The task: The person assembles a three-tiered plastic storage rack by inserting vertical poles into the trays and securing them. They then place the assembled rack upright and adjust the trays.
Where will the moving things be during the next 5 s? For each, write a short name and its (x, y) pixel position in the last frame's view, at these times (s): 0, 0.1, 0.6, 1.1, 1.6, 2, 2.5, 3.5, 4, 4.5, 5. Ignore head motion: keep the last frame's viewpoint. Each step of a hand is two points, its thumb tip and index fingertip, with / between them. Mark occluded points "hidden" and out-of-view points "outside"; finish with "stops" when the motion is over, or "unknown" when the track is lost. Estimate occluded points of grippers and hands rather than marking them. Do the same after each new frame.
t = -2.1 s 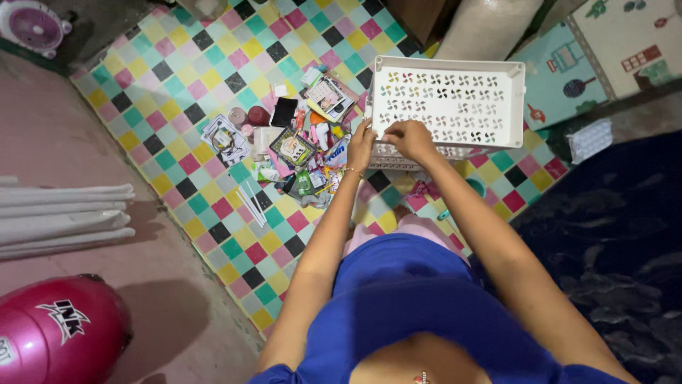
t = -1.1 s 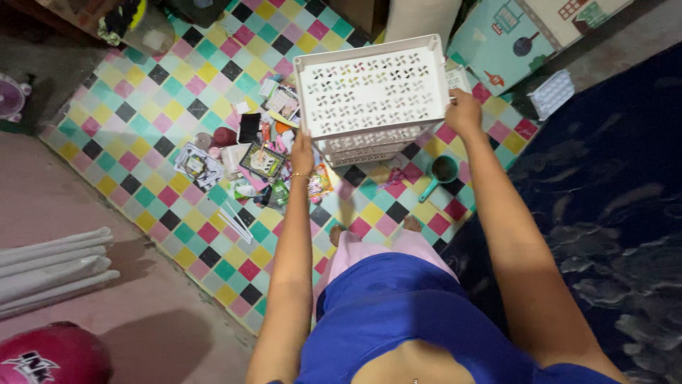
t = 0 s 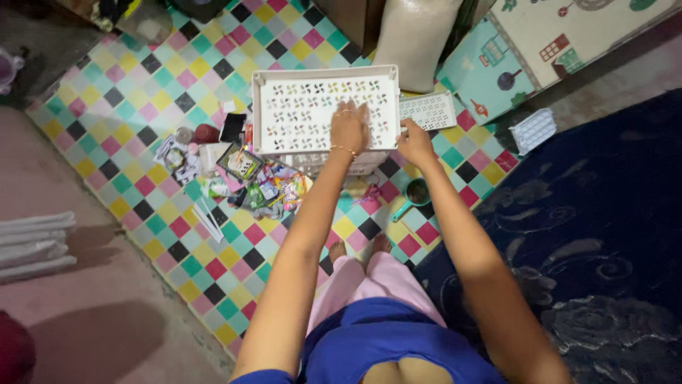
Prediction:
white tiered plastic storage rack: (326, 117) (323, 115) (322, 124) (320, 119) (331, 115) (339, 119) (346, 114) (336, 129) (340, 139) stops
left hand: (363, 124)/(363, 103) (373, 119)/(376, 96) (380, 106)/(388, 83) (380, 103)/(385, 86) (311, 115)/(308, 113) (281, 148)/(279, 145) (283, 138)/(286, 139) (256, 159)/(273, 158) (325, 183)/(328, 186) (382, 186)/(381, 188) (398, 173)/(399, 174)
right hand: (398, 138)/(400, 124) (396, 139)/(399, 126) (396, 145)/(398, 130) (398, 142)/(400, 127) (405, 130)/(405, 115) (414, 122)/(412, 107) (417, 125)/(413, 110) (408, 139)/(404, 130) (409, 151)/(402, 150) (420, 167)/(414, 164) (423, 163)/(420, 161)

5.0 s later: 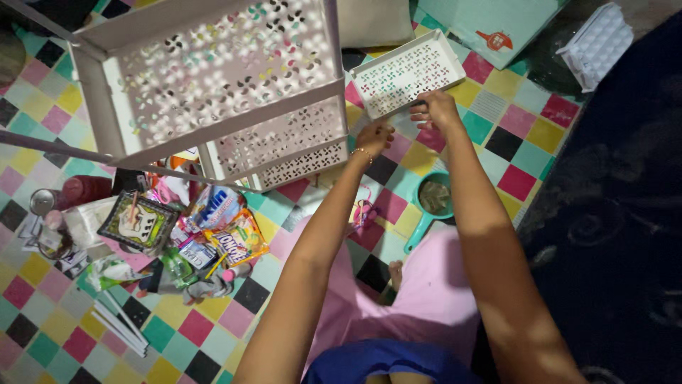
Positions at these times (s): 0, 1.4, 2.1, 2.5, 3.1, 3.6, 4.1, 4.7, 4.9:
white perforated plastic tray: (407, 74) (408, 78) (422, 79) (426, 80) (469, 35) outside outside hidden hidden
left hand: (389, 128)/(391, 131) (395, 139)/(388, 127) (420, 139)/(423, 129) (420, 142)/(421, 129) (423, 105)/(390, 87) (452, 71)/(420, 36) outside outside outside
right hand: (425, 95)/(418, 96) (423, 114)/(420, 117) (413, 116)/(415, 122) (415, 120)/(418, 123) (448, 94)/(452, 93) (502, 57)/(512, 62) outside unknown

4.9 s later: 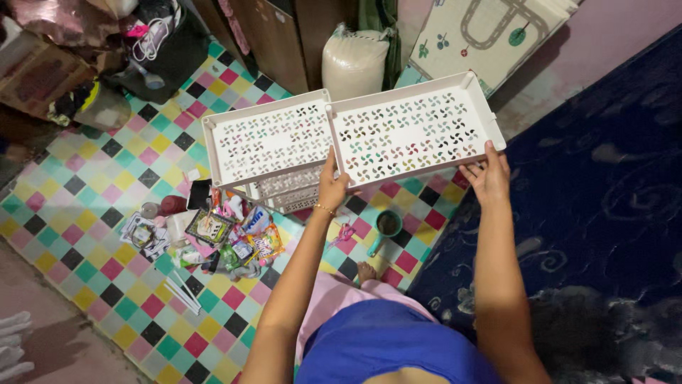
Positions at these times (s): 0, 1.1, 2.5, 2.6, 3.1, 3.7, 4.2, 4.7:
white perforated plastic tray: (413, 129) (202, 137) (186, 133) (188, 133) (157, 171) (157, 171) hidden hidden
left hand: (346, 177)/(332, 147) (192, 173)/(191, 162) (206, 179)/(182, 158) (207, 179)/(179, 158) (202, 207)/(185, 188) (246, 257)/(243, 245) (238, 264)/(238, 256) (250, 260)/(249, 254)
right hand: (490, 146)/(487, 141) (326, 159)/(329, 156) (329, 192)/(332, 187) (331, 195)/(333, 191) (338, 219)/(337, 213) (333, 239)/(330, 233) (317, 226)/(315, 222) (303, 213)/(301, 210)

